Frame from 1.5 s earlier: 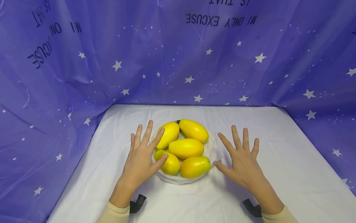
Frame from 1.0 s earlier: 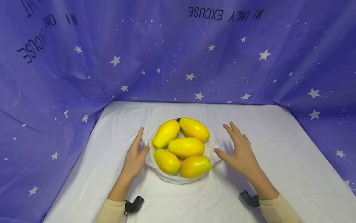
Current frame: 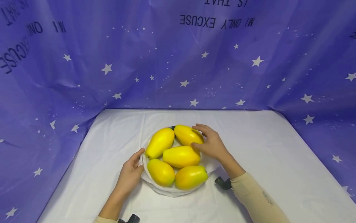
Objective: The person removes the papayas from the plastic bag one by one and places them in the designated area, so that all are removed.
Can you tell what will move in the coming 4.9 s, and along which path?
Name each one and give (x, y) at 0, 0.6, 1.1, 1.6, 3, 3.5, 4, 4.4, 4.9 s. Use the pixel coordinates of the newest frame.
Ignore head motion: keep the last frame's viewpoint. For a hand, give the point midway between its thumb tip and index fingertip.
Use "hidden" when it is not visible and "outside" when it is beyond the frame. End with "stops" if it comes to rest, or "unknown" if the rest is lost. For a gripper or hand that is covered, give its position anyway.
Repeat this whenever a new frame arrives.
yellow papaya: (188, 136) (188, 135) (188, 135) (193, 134) (227, 130) (229, 130) (227, 130) (221, 130) (221, 130)
right hand: (191, 136) (189, 135) (190, 135) (194, 133) (228, 128) (231, 128) (231, 125) (225, 122) (203, 129)

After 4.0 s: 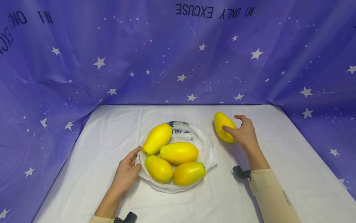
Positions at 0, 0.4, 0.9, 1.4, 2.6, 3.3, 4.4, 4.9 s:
yellow papaya: (179, 153) (179, 153) (179, 153) (179, 153) (183, 151) (193, 139) (229, 116) (239, 118)
right hand: (229, 121) (223, 117) (200, 126) (184, 144) (187, 149) (198, 137) (236, 115) (246, 116)

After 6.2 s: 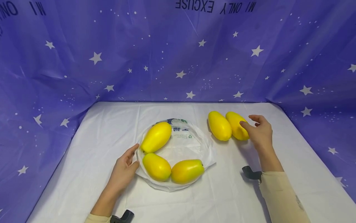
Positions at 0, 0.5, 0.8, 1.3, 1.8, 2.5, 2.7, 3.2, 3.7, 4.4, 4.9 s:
yellow papaya with orange blush and green tip: (187, 171) (187, 171) (187, 171) (187, 171) (187, 171) (188, 172) (190, 169) (196, 156) (211, 137) (253, 117) (264, 119)
right hand: (245, 119) (224, 122) (211, 129) (195, 148) (188, 168) (189, 172) (191, 168) (200, 156) (215, 137) (258, 117) (268, 119)

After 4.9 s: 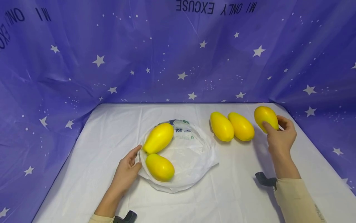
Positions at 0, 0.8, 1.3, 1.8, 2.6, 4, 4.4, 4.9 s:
yellow papaya with orange blush and green tip: (266, 120) (261, 130) stops
yellow papaya: (160, 167) (160, 167) (160, 167) (160, 167) (160, 167) (161, 167) (162, 167) (167, 160)
right hand: (271, 119) (265, 128) (257, 120) (225, 127) (180, 147) (161, 170) (162, 169) (169, 160)

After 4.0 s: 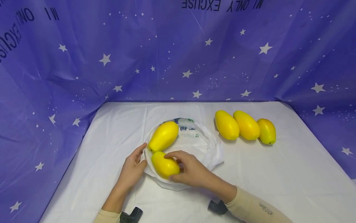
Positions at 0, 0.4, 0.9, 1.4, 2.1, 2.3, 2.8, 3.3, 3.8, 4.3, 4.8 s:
yellow papaya: (166, 165) (167, 165) (172, 158) (192, 139) (234, 123) (244, 121) (269, 119) (286, 122) (285, 131) (283, 132) (280, 132)
right hand: (166, 168) (168, 167) (174, 158) (196, 141) (237, 124) (247, 122) (274, 119) (289, 122) (290, 129) (286, 129) (267, 117)

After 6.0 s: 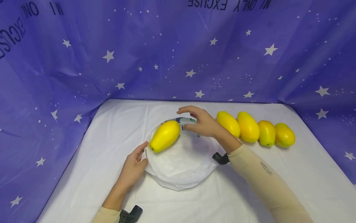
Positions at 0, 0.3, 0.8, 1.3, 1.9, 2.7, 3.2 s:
yellow papaya: (165, 136) (165, 136) (166, 140) (168, 143) (177, 144) (215, 134) (239, 141)
right hand: (180, 120) (169, 126) (168, 136) (172, 144) (182, 144) (222, 138) (244, 143)

